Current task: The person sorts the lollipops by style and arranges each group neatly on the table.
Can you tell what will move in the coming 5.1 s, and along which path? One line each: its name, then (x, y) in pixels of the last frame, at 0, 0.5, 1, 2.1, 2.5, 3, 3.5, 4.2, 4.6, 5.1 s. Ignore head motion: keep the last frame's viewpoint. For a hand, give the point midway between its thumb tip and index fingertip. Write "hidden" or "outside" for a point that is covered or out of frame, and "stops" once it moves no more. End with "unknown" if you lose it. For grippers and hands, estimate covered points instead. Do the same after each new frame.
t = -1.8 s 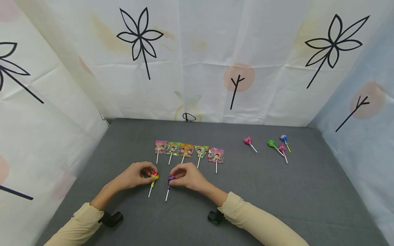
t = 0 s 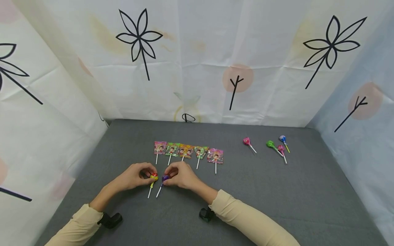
right hand: (162, 180) (166, 179) (181, 179) (243, 171) (259, 157) (262, 148) (256, 141) (247, 139) (246, 140) (249, 140)

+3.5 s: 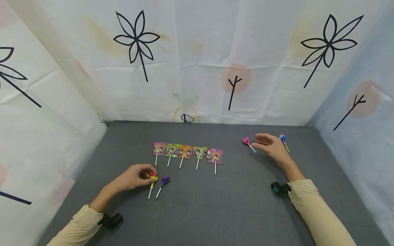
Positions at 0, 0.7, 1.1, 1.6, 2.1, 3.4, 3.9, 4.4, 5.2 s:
pink round lollipop: (247, 143) (248, 143) (248, 143) (251, 142) (254, 149) (237, 165) (226, 171) (207, 177) (179, 186)
right hand: (255, 141) (246, 139) (245, 140) (248, 140) (251, 146) (236, 163) (225, 169) (207, 175) (177, 184)

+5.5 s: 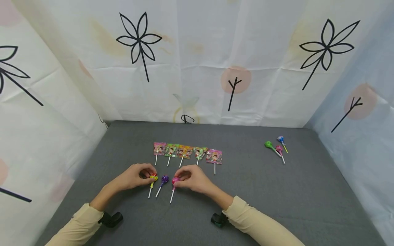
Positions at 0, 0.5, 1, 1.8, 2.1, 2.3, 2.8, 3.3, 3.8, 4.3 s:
right hand: (173, 183) (171, 182) (172, 182) (175, 180) (186, 176) (196, 172) (218, 170) (240, 171) (263, 165) (275, 148)

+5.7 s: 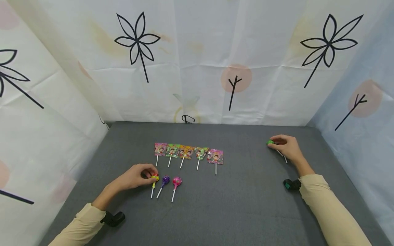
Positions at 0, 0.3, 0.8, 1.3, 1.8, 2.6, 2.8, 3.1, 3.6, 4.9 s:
green round lollipop: (272, 145) (273, 143) (278, 139) (274, 141) (268, 152) (251, 165) (247, 165) (239, 168) (226, 173) (191, 186)
right hand: (270, 143) (272, 141) (278, 138) (274, 140) (267, 150) (251, 161) (246, 161) (239, 165) (225, 170) (190, 184)

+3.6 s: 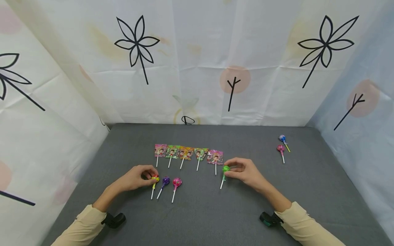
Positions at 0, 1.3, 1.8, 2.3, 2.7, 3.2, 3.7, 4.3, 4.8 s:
green round lollipop: (225, 173) (191, 186) stops
right hand: (225, 171) (190, 185) (186, 186) (185, 186) (186, 186) (187, 186) (201, 181) (230, 174) (255, 167)

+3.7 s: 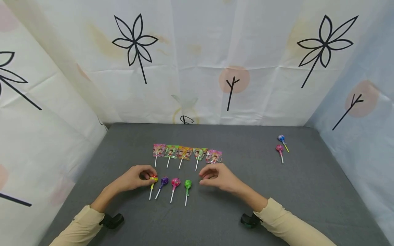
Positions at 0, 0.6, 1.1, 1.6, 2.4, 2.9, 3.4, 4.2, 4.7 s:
pink round lollipop: (280, 151) (280, 151) (280, 151) (280, 151) (281, 150) (280, 151) (281, 151) (276, 155) (264, 162)
right hand: (200, 181) (228, 174) (254, 167) (277, 156) (280, 147) (278, 149) (280, 149) (275, 153) (263, 159)

